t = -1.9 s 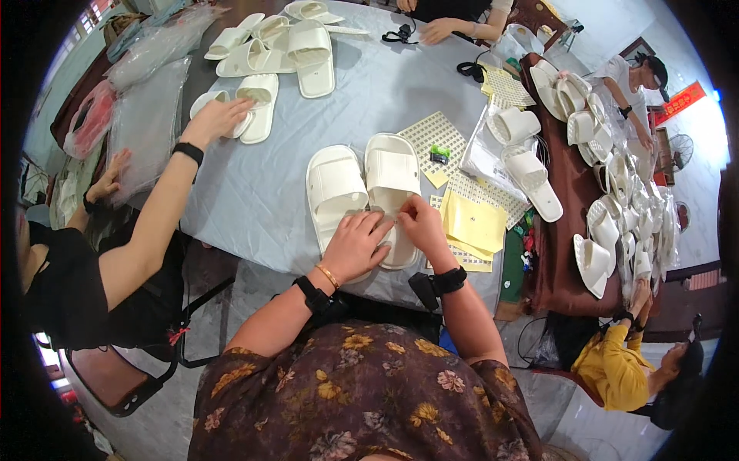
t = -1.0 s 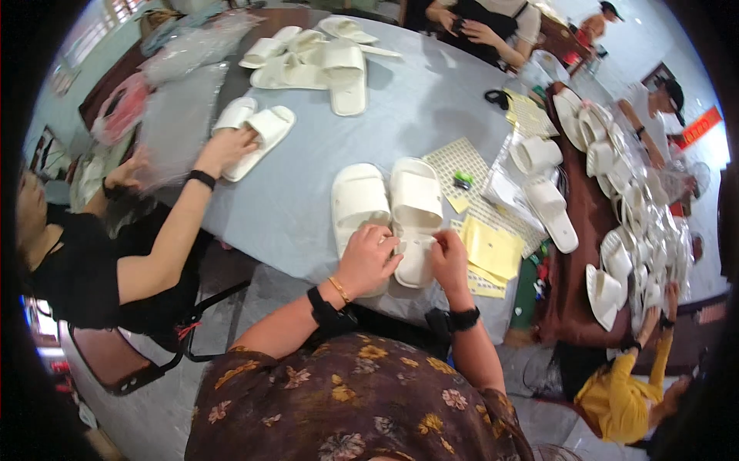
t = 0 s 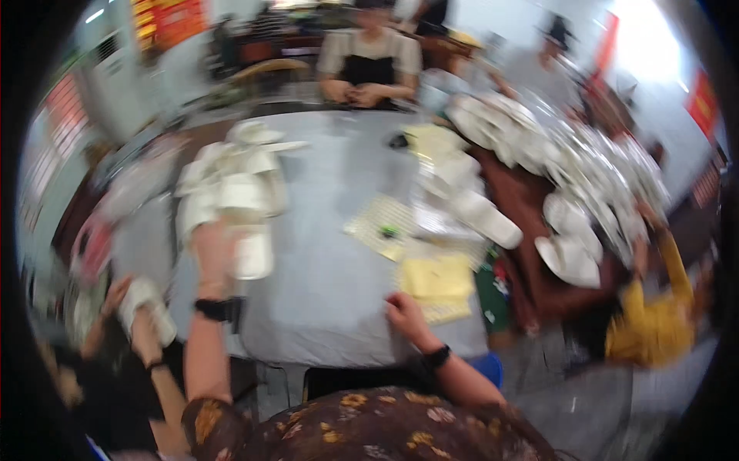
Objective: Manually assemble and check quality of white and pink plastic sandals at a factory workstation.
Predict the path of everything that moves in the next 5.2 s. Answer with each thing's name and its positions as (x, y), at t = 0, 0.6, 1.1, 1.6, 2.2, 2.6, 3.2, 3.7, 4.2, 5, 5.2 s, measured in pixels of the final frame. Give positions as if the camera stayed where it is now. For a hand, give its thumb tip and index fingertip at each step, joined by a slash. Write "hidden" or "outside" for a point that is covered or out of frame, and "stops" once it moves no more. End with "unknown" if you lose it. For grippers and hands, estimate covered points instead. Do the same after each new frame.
white slide sandal: (203, 219) (198, 259) stops
white slide sandal: (246, 225) (229, 237) stops
white textured slide sandal: (568, 260) (560, 260) (551, 256) (493, 245) (299, 311) (293, 305) (295, 305) (305, 305) stops
white textured slide sandal: (572, 221) (572, 221) (563, 223) (530, 202) (343, 278) (344, 276) (345, 281) (348, 289) (350, 289) stops
left hand: (240, 239)/(225, 235) (293, 323)/(284, 307) (307, 333)/(300, 320) (354, 339)/(341, 313) (308, 321)/(278, 299) (339, 325)/(331, 305) (332, 322)/(325, 309) (354, 332)/(353, 316) (358, 334)/(349, 311) stops
right hand: (385, 306)/(385, 300) (575, 247)/(592, 244) (566, 238)/(569, 240) (543, 251)/(534, 225) (366, 315)/(364, 296) (362, 326)/(370, 294) (363, 334)/(372, 302) (371, 323)/(368, 309) (366, 313)/(365, 312) (367, 309)/(370, 306) (366, 307)/(371, 301)

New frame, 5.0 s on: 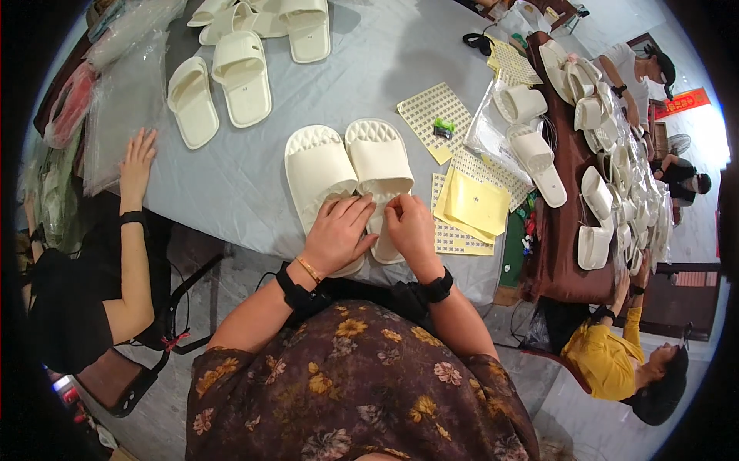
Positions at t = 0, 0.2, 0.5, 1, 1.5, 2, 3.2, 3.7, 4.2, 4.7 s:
white textured slide sandal: (321, 184) (320, 185) (321, 186) (320, 181) (270, 82) (235, 84) stops
white textured slide sandal: (380, 179) (379, 179) (379, 180) (378, 182) (318, 99) (290, 82) stops
white slide sandal: (593, 245) (593, 245) (593, 245) (593, 245) (593, 245) (596, 249) (483, 188) (322, 188) (325, 176) (325, 174)
white slide sandal: (597, 196) (597, 196) (597, 196) (597, 196) (597, 196) (597, 196) (542, 183) (387, 207) (392, 193) (395, 186)
left hand: (374, 237)/(373, 205) (373, 237)/(373, 205) (373, 237)/(374, 206) (377, 217)/(363, 183) (320, 116)/(303, 106) (293, 180)/(290, 156) (399, 254)/(391, 200) (333, 221)/(308, 178) (360, 235)/(359, 204) (379, 238)/(381, 204)
right hand: (389, 209)/(394, 207) (390, 206)/(398, 201) (398, 199)/(404, 195) (409, 227)/(412, 223) (408, 227)/(409, 223) (592, 237)/(604, 238) (546, 236)/(549, 201) (410, 234)/(417, 210) (419, 194)/(421, 168) (410, 216)/(410, 206)

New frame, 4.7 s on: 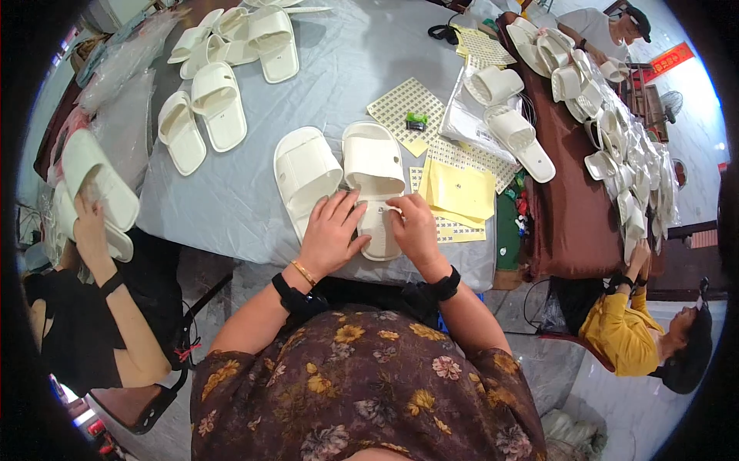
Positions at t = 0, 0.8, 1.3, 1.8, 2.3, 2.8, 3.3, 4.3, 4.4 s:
white slide sandal: (307, 182) (309, 182) (309, 181) (310, 180) (310, 183) (312, 184) (305, 188) (195, 94) (195, 94)
white slide sandal: (374, 184) (378, 183) (379, 183) (380, 183) (379, 184) (378, 186) (352, 184) (261, 95) (261, 95)
left hand: (366, 237)/(363, 203) (370, 240)/(366, 207) (369, 240)/(366, 206) (370, 240)/(367, 207) (366, 238)/(363, 207) (376, 217)/(362, 186) (364, 198)/(335, 176) (321, 218)/(314, 195) (322, 223)/(316, 200)
right hand: (394, 211)/(392, 202) (391, 213)/(393, 212) (387, 210)/(390, 210) (390, 204)/(397, 199) (394, 208)/(400, 202) (410, 218)/(411, 216) (412, 218)/(412, 215) (495, 194)/(492, 190) (506, 192)/(503, 188)

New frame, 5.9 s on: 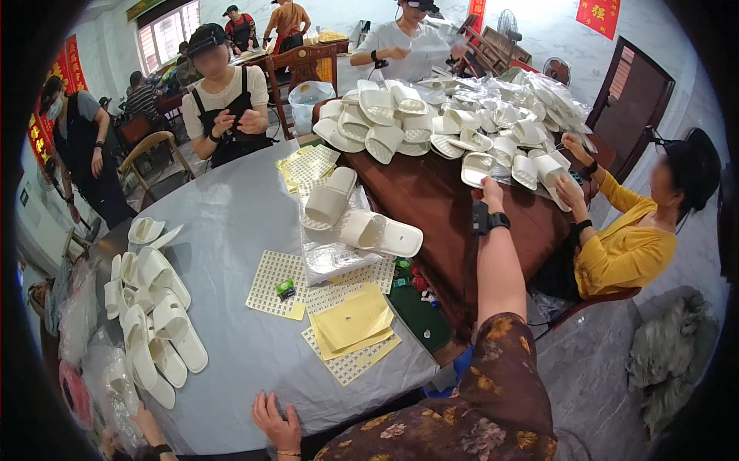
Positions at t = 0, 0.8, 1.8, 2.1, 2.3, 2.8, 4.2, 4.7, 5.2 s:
white textured slide sandal: (477, 169) (376, 212) (286, 353) (258, 388) (258, 388) (246, 399) (259, 377) stops
white textured slide sandal: hidden (301, 223) (301, 387) (273, 358) (273, 358) (294, 362) stops
left hand: (289, 408)/(271, 398) (318, 410)/(268, 385) (269, 393)/(261, 372) (249, 411)/(241, 401) (263, 406)/(225, 402) (244, 417)/(228, 386) (312, 388)/(296, 373) (318, 394)/(296, 375) (317, 396)/(301, 380)
right hand: (482, 177)/(479, 178) (457, 286)/(427, 259) (333, 389)/(320, 376) (311, 396)/(300, 380) (299, 361)/(303, 343) (306, 345)/(307, 337) (330, 374)/(319, 362) (326, 375)/(321, 369) (360, 308)/(360, 304)

